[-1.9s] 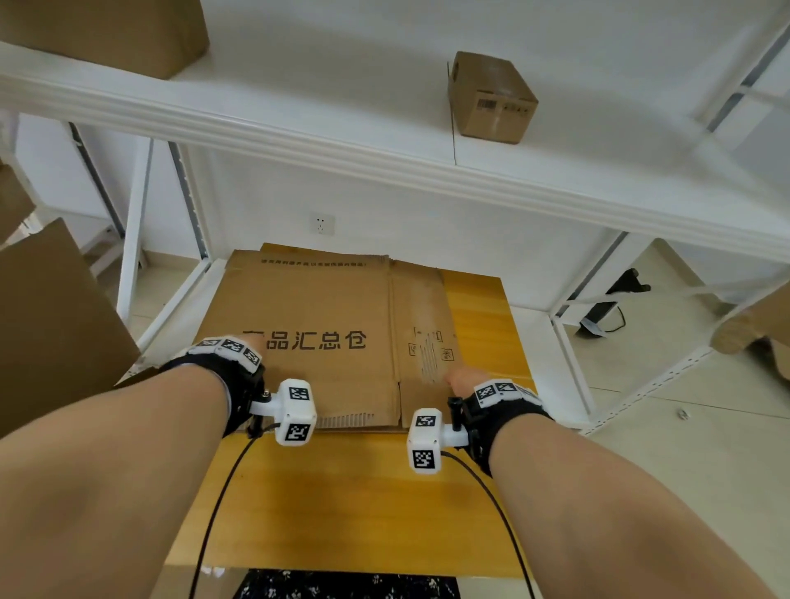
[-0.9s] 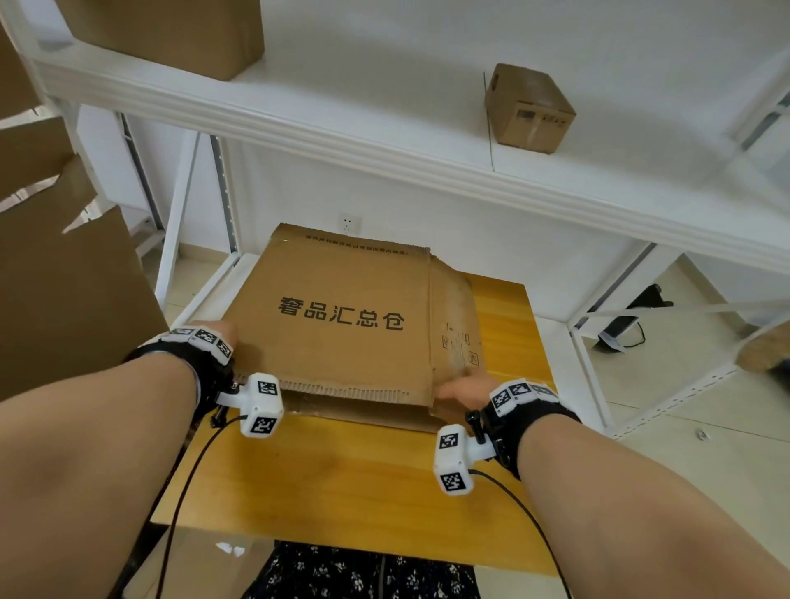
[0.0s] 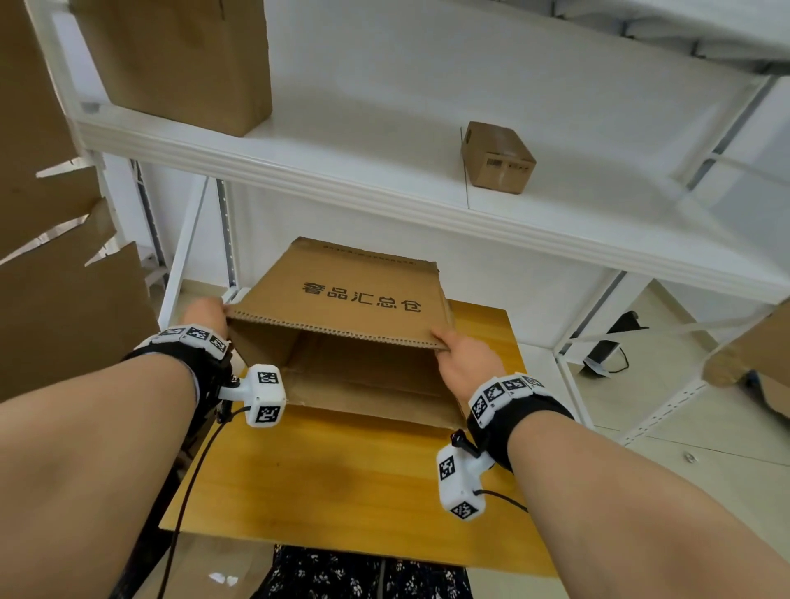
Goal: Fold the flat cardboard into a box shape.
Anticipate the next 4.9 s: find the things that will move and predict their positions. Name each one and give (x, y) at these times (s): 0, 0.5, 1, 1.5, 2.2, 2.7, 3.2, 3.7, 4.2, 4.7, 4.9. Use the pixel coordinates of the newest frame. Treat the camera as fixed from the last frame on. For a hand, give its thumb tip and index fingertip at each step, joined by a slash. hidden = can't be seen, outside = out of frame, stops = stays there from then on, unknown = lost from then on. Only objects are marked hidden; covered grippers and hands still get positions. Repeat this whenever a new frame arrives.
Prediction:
brown cardboard box with printed Chinese characters: (346, 331) (382, 335) (379, 331) (386, 316) (408, 304) (431, 261) (426, 284) (425, 284) (422, 285) (430, 291) (430, 295)
left hand: (219, 315)/(232, 319) (293, 325)/(291, 297) (273, 356)/(270, 355) (264, 319)/(280, 309) (291, 235)/(271, 228) (295, 149)/(291, 124) (348, 170)/(337, 164) (342, 170)/(351, 203) (336, 192)/(329, 212) (473, 254)/(478, 217) (458, 246)/(462, 242)
right hand: (443, 346)/(431, 325) (491, 352)/(469, 340) (466, 352)/(474, 395) (477, 374)/(502, 361) (561, 281)/(555, 304) (613, 216)/(609, 198) (592, 219)/(577, 206) (575, 228)/(570, 237) (583, 213)/(586, 226) (552, 214)/(559, 233) (560, 184)/(546, 229)

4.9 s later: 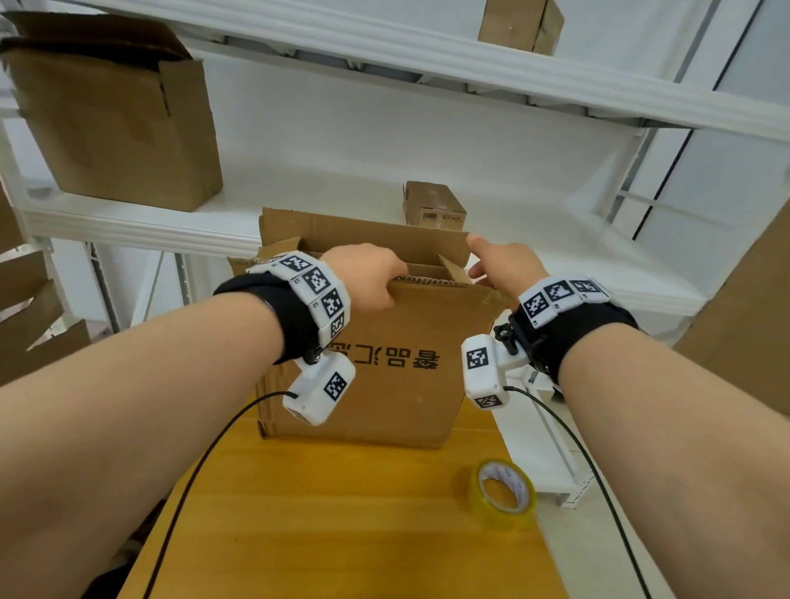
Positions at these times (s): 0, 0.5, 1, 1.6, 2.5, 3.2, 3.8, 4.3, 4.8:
brown cardboard box with printed Chinese characters: (370, 343) (372, 344) (363, 337) (361, 339) (352, 359) (358, 363) stops
left hand: (389, 297)/(394, 293) (423, 283)/(379, 287) (357, 248)/(310, 255) (280, 230)/(230, 228) (283, 262)/(268, 244) (387, 290)/(357, 282) (383, 289)/(354, 239) (364, 285)/(362, 277) (337, 278)/(325, 267)
right hand: (471, 235)/(468, 274) (463, 237)/(469, 267) (471, 232)/(480, 269) (480, 228)/(476, 285) (416, 288)/(451, 304) (419, 265)/(434, 265) (409, 266)/(420, 277) (377, 297)/(392, 287) (367, 330)/(380, 292)

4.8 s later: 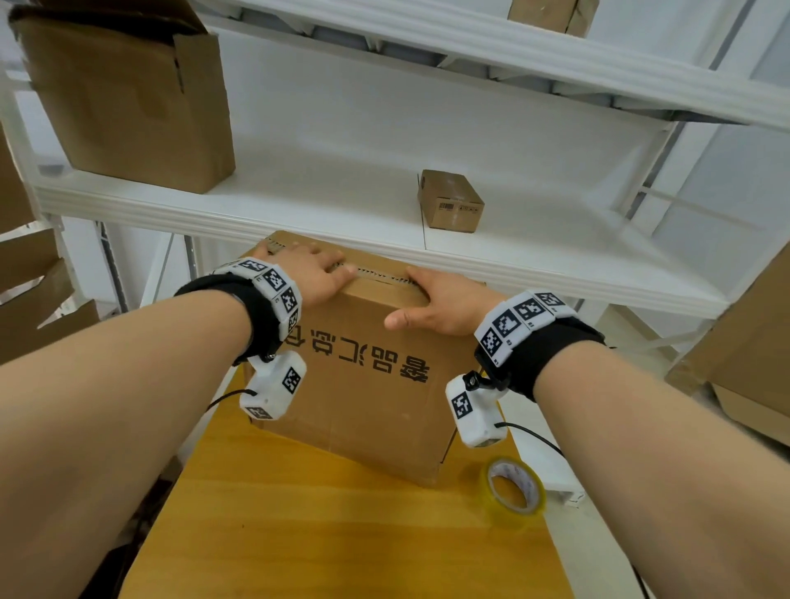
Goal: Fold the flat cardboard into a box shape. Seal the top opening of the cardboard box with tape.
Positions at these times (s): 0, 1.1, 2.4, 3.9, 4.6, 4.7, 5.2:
brown cardboard box with printed Chinese characters: (368, 358) (364, 355) (398, 356) (412, 357) (421, 355) (424, 356) (392, 351)
yellowish roll of packing tape: (512, 489) (512, 489) (512, 489) (500, 467) (546, 247) (517, 226) (465, 238)
left hand: (353, 266)/(340, 254) (364, 272)/(352, 267) (434, 289)/(428, 270) (446, 287)/(435, 278) (446, 294)/(441, 281) (446, 295)/(442, 280) (438, 289)/(428, 281)
right hand: (383, 321)/(397, 282) (388, 290)/(409, 268) (535, 267)/(502, 274) (510, 478)/(522, 481) (546, 250)/(557, 243) (511, 229)/(510, 229) (462, 252)/(463, 246)

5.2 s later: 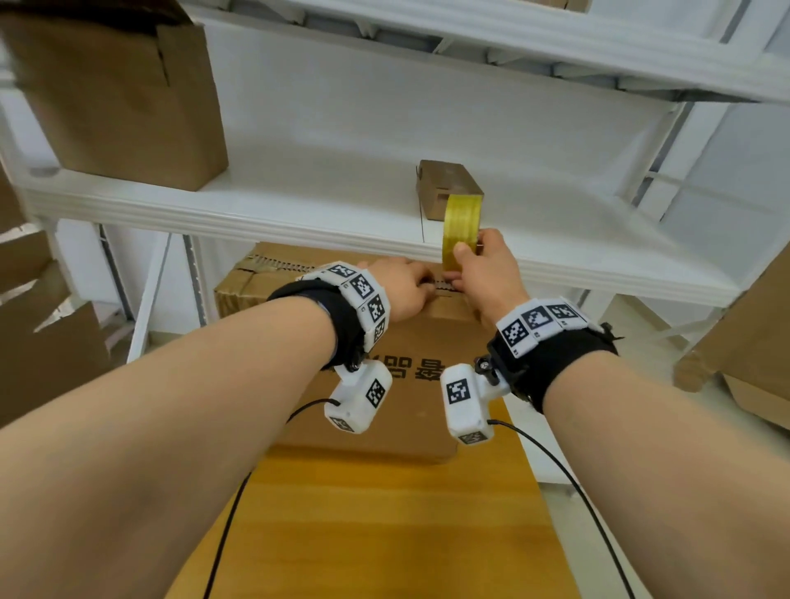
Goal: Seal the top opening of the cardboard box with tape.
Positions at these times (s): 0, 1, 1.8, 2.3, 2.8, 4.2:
brown cardboard box with printed Chinese characters: (389, 348) (367, 357) (352, 383) (362, 406) (382, 434) (393, 408)
yellowish roll of packing tape: (462, 230) (425, 225) (440, 232) (448, 231) (427, 245) (414, 243)
left hand: (435, 283)/(426, 275) (399, 282)/(354, 257) (352, 302)/(313, 268) (354, 291)/(337, 282) (368, 353)/(390, 292) (428, 293)/(409, 264)
right hand: (459, 244)/(460, 238) (433, 247)/(437, 234) (440, 261)/(452, 219) (446, 254)/(455, 231) (437, 265)/(432, 247) (427, 247)/(423, 241)

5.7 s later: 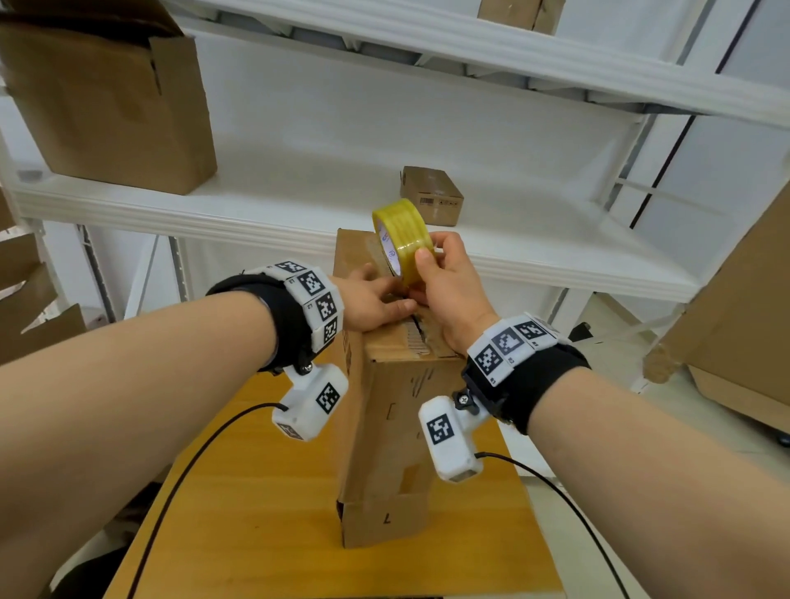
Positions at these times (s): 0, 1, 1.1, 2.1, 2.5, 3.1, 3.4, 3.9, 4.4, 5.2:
yellowish roll of packing tape: (402, 241) (383, 239) (383, 242) (390, 240) (387, 241) (393, 246) (396, 248) (415, 246) (434, 247) (436, 255)
left hand: (410, 303)/(401, 285) (386, 243)/(404, 207) (387, 241)/(402, 221) (357, 202)/(363, 202) (342, 204)/(350, 207) (332, 215)/(340, 214) (323, 220)/(332, 219) (346, 255)/(341, 217) (398, 304)/(414, 270) (390, 359)/(409, 288)
right hand: (412, 248)/(408, 239) (404, 254)/(397, 232) (405, 254)/(396, 231) (386, 265)/(415, 242) (400, 272)/(414, 240) (416, 262)/(430, 231) (417, 260)/(427, 224) (425, 246)/(439, 242) (449, 238)/(448, 243) (443, 239)/(440, 241)

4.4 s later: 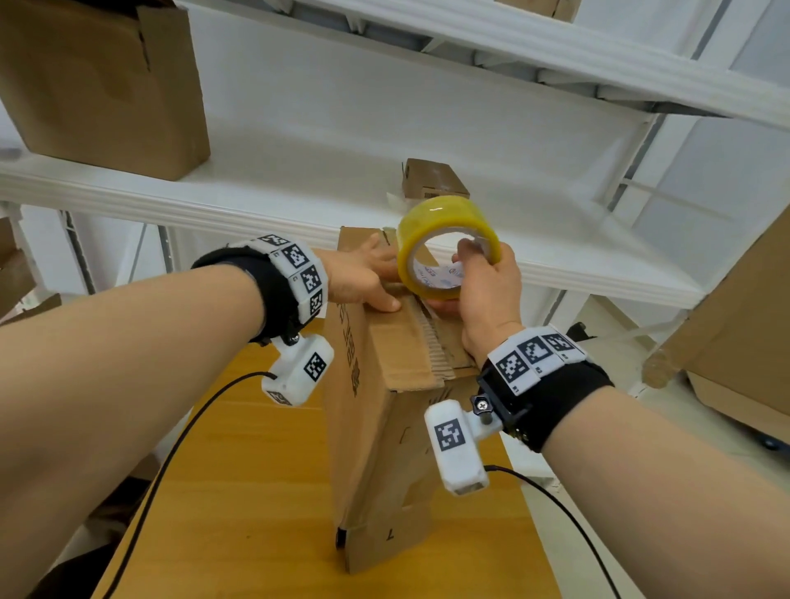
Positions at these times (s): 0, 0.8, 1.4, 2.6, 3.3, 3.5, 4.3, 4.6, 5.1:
brown cardboard box with printed Chinese characters: (389, 401) (386, 395) (384, 365) (354, 349) (350, 356) (351, 356) (341, 354) stops
yellowish roll of packing tape: (447, 248) (449, 258) (443, 248) (457, 244) (384, 224) (385, 225) (329, 213) stops
left hand: (406, 309)/(422, 271) (399, 370)/(417, 291) (447, 327)/(410, 278) (335, 298)/(313, 249) (331, 264)/(309, 254) (307, 263)/(295, 238) (321, 261)/(307, 243) (314, 272)/(307, 243) (313, 265)/(299, 240)
right hand: (463, 240)/(461, 245) (457, 241)/(453, 242) (452, 251)/(464, 251) (475, 241)/(478, 240) (391, 234)/(411, 226) (392, 239)/(410, 232) (336, 219)/(358, 210) (346, 228)/(364, 215) (353, 214)/(370, 200)

